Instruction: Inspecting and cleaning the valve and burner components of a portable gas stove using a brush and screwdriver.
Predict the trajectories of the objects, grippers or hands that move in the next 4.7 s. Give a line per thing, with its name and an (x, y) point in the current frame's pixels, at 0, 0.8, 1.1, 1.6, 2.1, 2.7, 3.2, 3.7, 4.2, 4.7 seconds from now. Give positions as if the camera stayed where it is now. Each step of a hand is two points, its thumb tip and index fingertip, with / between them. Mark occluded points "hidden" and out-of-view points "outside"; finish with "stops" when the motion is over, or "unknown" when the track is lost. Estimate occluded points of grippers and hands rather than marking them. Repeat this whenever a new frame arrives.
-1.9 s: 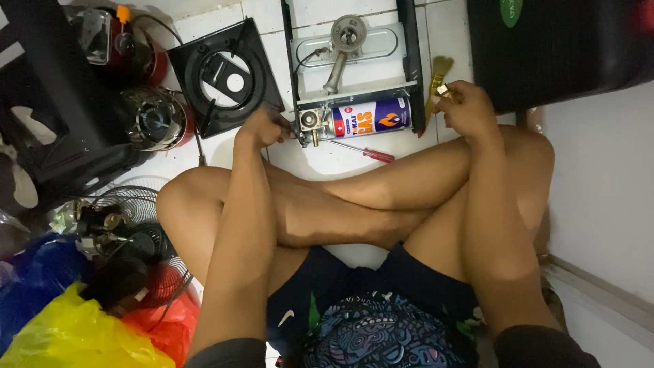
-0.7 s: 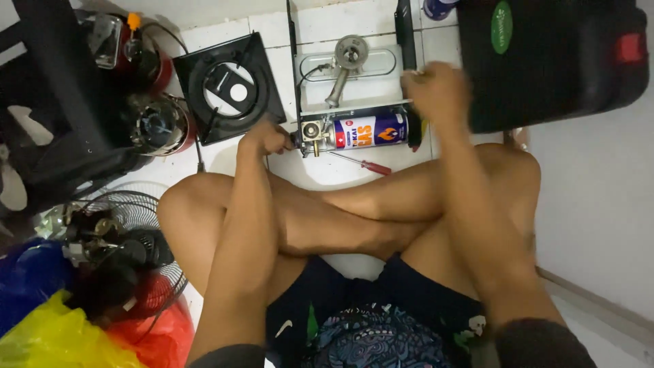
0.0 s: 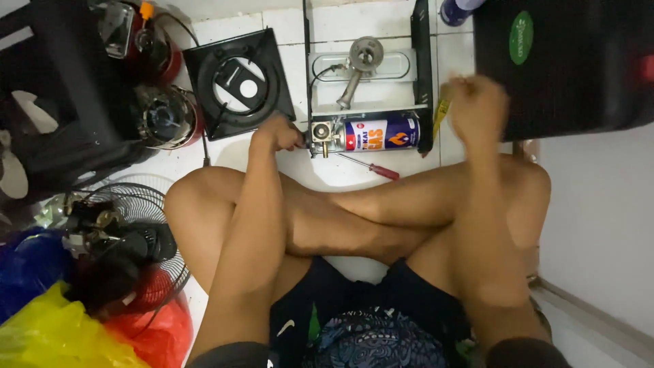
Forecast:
yellow lighter with metal top: (460, 82) (425, 92) (378, 79) (422, 91) (390, 80) (570, 114) (474, 103) (458, 101) (442, 106) (442, 105)
right hand: (456, 78)/(458, 91) (420, 90)/(425, 98) (382, 81)/(386, 91) (415, 95)/(424, 97) (394, 78)/(398, 97) (548, 112)/(578, 97) (456, 105)/(461, 110) (447, 109)/(450, 108) (435, 110)/(437, 111) (433, 109)/(436, 110)

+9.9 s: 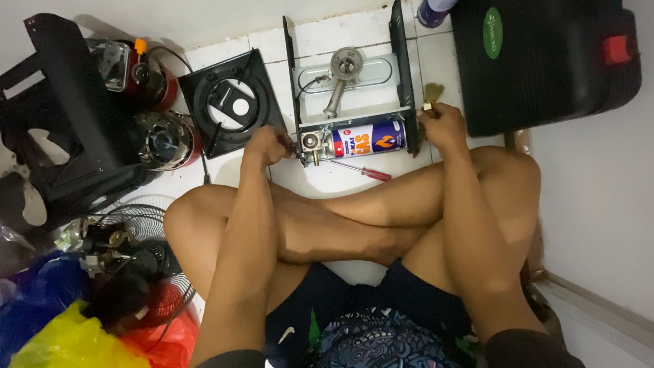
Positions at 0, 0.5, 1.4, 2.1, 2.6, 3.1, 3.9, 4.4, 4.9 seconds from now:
yellow lighter with metal top: (430, 108) (429, 109) (438, 122) (434, 144) (434, 144) (434, 144) hidden hidden hidden
left hand: (290, 153)/(288, 147) (286, 152)/(290, 148) (290, 147)/(291, 147) (288, 145)/(291, 140) (299, 121)/(290, 128) (300, 129)/(290, 126) (292, 133)/(286, 142) (290, 135)/(284, 155) (291, 138)/(287, 158)
right hand: (420, 116)/(423, 115) (420, 115)/(423, 117) (437, 129)/(439, 133) (374, 152)/(378, 131) (375, 159)/(375, 135) (376, 159)/(375, 137) (420, 127)/(417, 132) (422, 126)/(415, 142) (418, 127)/(413, 137)

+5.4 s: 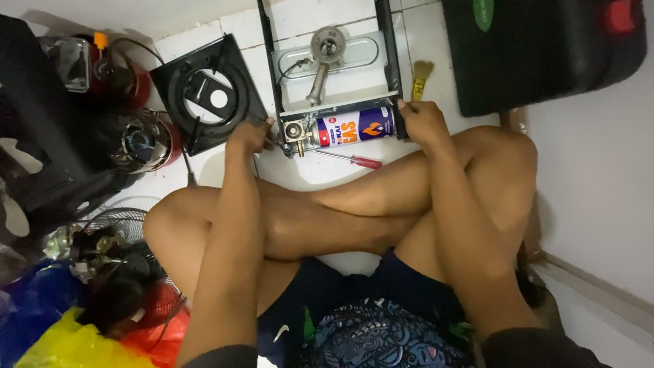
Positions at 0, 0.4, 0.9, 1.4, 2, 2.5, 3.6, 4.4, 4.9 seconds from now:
left hand: (278, 120)/(267, 140) (279, 123)/(273, 142) (272, 121)/(274, 135) (270, 118)/(272, 132) (273, 114)/(273, 131) (277, 113)/(274, 132) (282, 106)/(273, 128) (283, 108)/(274, 132) (273, 109)/(275, 130)

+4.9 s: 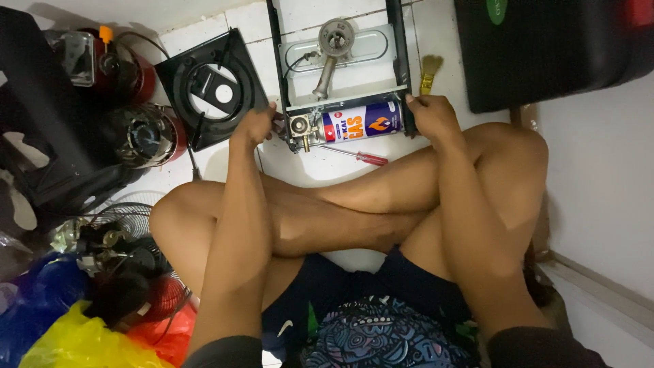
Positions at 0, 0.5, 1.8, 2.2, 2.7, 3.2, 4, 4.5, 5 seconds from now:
left hand: (276, 101)/(278, 122) (280, 99)/(278, 121) (274, 123)/(248, 124) (276, 123)/(251, 120) (277, 125)/(266, 138) (275, 122)/(264, 132) (276, 120)/(272, 130) (279, 121)/(272, 134) (278, 122)/(274, 135)

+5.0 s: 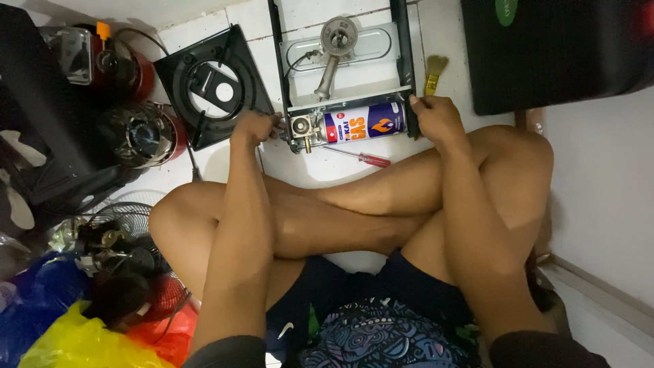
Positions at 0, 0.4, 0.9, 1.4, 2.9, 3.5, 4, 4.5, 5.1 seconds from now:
left hand: (280, 117)/(276, 131) (282, 115)/(277, 128) (276, 109)/(277, 125) (281, 103)/(280, 122) (276, 123)/(270, 125) (277, 111)/(278, 121) (271, 101)/(277, 116) (281, 113)/(275, 122) (277, 127)/(267, 139)

